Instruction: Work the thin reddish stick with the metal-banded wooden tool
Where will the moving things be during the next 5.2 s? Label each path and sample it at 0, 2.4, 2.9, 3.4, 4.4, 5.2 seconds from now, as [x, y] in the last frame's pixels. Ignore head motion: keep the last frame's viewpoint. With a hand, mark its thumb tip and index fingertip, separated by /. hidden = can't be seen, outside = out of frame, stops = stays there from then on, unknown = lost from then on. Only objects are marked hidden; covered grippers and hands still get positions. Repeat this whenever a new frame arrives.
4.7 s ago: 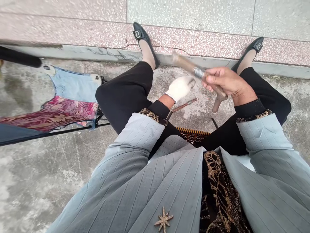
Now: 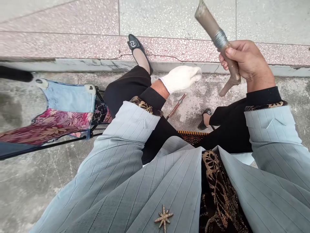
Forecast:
metal-banded wooden tool: [223, 47] [210, 70] [208, 77] [214, 62] [229, 42] [219, 51]
thin reddish stick: [176, 106] [181, 107] [187, 106] [189, 105] [192, 103] [194, 101]
right hand: [222, 51]/[222, 59] [212, 76]/[208, 78] [206, 81]/[210, 79] [216, 71]/[213, 73] [224, 42]/[219, 46] unknown

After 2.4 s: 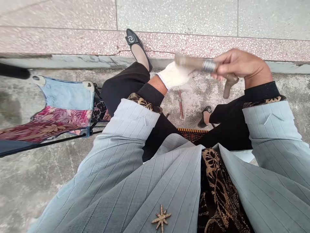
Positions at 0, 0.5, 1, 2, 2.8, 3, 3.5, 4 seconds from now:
metal-banded wooden tool: [210, 66] [208, 73] [215, 58] [230, 37] [220, 46] [218, 48] [207, 84] [209, 64]
thin reddish stick: [181, 104] [187, 103] [189, 103] [192, 101] [194, 99] [194, 99] [198, 99] [197, 96]
left hand: [195, 72]/[194, 72] [197, 77]/[196, 77] [197, 73]/[196, 73] [199, 77]/[198, 76] [195, 72]/[193, 73] [197, 78]/[196, 78] [196, 73]/[192, 75] [197, 82]/[197, 81]
right hand: [213, 72]/[209, 75] [207, 78]/[211, 76] [217, 67]/[213, 69] [225, 36]/[220, 41] unknown

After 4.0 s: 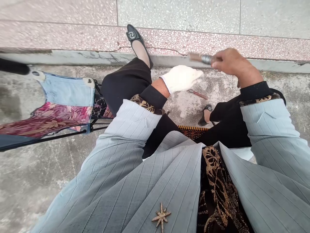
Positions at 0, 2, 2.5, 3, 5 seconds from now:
metal-banded wooden tool: [211, 61] [208, 92] [210, 65] [206, 83] hidden
thin reddish stick: [198, 94] [193, 90] [201, 82] [189, 90] [183, 101]
left hand: [199, 80]/[198, 79] [184, 76]/[187, 77] [195, 85]/[196, 84] [188, 74]/[190, 76] [192, 81]/[191, 81]
right hand: [206, 68]/[207, 69] [207, 88]/[210, 88] [205, 70]/[209, 70] [209, 77]/[208, 75] unknown

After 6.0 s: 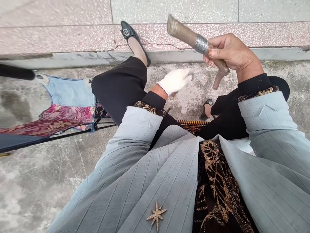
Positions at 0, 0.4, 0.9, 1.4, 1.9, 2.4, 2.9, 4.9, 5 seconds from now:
metal-banded wooden tool: [203, 46] [204, 40] [208, 44] [202, 83] [205, 55] [222, 34] [206, 55] hidden [205, 82]
thin reddish stick: [176, 101] [175, 103] [174, 107] [173, 108] [176, 107] [176, 103] [171, 103] [175, 101] [175, 101]
right hand: [206, 55]/[207, 60] [210, 48]/[209, 56] [199, 45]/[204, 52] [207, 92]/[206, 87] [199, 63]/[204, 62] [216, 42]/[200, 46] [204, 63]/[206, 62] unknown

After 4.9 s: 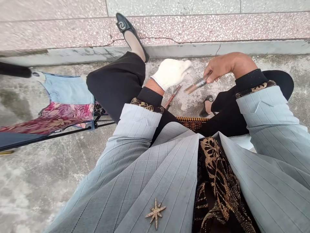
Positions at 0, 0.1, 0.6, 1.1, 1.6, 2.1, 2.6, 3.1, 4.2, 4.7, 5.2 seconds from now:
metal-banded wooden tool: hidden [204, 78] [202, 57] [205, 42] [204, 58] [202, 68] [202, 69] [217, 28] [230, 25] [214, 48] [197, 70]

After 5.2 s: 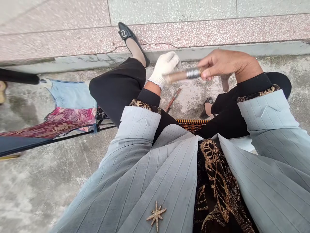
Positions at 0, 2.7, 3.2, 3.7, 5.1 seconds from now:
metal-banded wooden tool: [196, 73] hidden [204, 28] [195, 73] [203, 74]
left hand: [181, 56]/[182, 67] [186, 63]/[184, 69] [196, 66]/[192, 72] [192, 61]/[191, 68] [192, 66]/[188, 73]

